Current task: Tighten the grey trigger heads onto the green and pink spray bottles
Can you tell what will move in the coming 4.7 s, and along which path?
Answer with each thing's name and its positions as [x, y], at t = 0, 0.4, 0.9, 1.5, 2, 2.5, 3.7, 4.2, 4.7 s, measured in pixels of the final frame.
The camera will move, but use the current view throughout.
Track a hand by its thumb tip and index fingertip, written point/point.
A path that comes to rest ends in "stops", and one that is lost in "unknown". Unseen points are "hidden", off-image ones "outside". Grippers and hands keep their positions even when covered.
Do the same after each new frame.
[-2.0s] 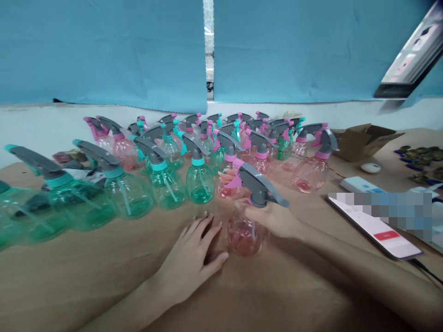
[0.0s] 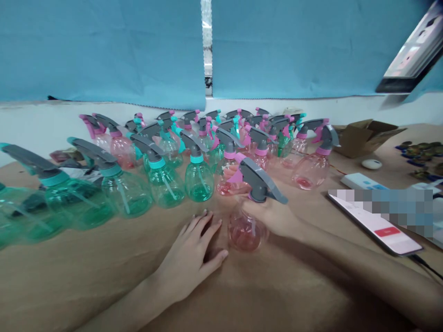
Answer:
right hand: [245, 201]/[236, 189] [243, 199]/[246, 197] [242, 196]/[241, 194] [242, 198]/[238, 190] [245, 205]/[243, 204] unknown

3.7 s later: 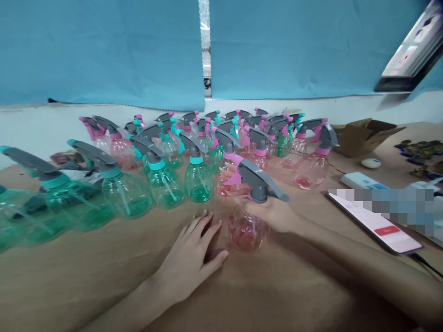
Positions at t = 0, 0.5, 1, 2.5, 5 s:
pink spray bottle with grey trigger head: [251, 211] [252, 211] [252, 212] hidden [284, 157]
left hand: [226, 253]/[221, 224] [226, 253]/[221, 224] [225, 252]/[221, 224] [224, 254]/[221, 224] outside/[362, 331]

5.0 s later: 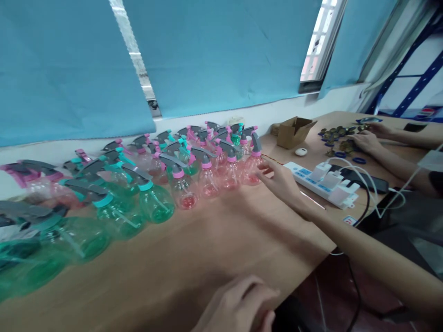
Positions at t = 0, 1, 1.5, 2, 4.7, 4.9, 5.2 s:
pink spray bottle with grey trigger head: [254, 162] [262, 183] [233, 218] [180, 242] hidden [197, 217] [197, 217]
left hand: [262, 308]/[277, 292] [251, 209]/[238, 186] [239, 244]/[223, 209] [199, 270]/[181, 232] [176, 268]/[176, 243] stops
right hand: [256, 173]/[257, 168] [259, 196]/[260, 178] [235, 237]/[228, 202] [167, 237]/[158, 212] unknown

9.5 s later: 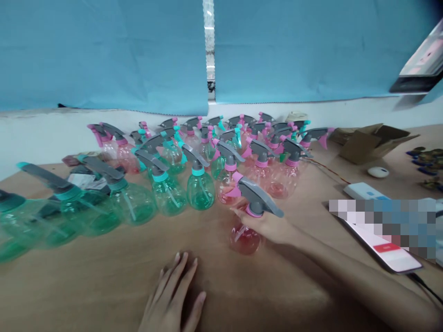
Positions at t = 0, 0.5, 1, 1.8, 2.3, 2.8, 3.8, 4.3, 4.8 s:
pink spray bottle with grey trigger head: [249, 219] [251, 221] [249, 220] [258, 227] [288, 267] [286, 266] [285, 264] stops
left hand: [196, 292]/[198, 258] [203, 294]/[201, 259] stops
right hand: [239, 211]/[236, 210] [241, 216]/[240, 219] [239, 213]/[233, 207] [247, 219]/[241, 210] [268, 255]/[268, 242] [272, 250]/[269, 248] [266, 251]/[261, 219] [266, 251]/[260, 222] [266, 253]/[260, 235]

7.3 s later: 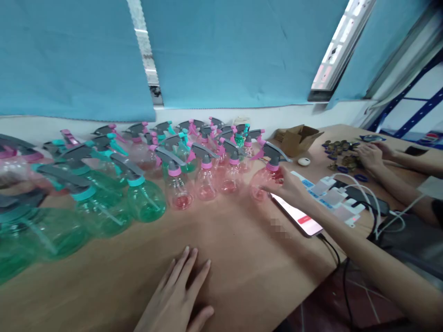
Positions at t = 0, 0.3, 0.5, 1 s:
pink spray bottle with grey trigger head: [269, 176] [261, 167] [257, 166] [256, 167]
left hand: [209, 306]/[209, 264] [223, 268]/[223, 239] [227, 254]/[228, 230] [229, 247]/[230, 224]
right hand: [262, 187]/[268, 171] [255, 176]/[261, 162] [253, 176]/[258, 159] [252, 178]/[263, 156]

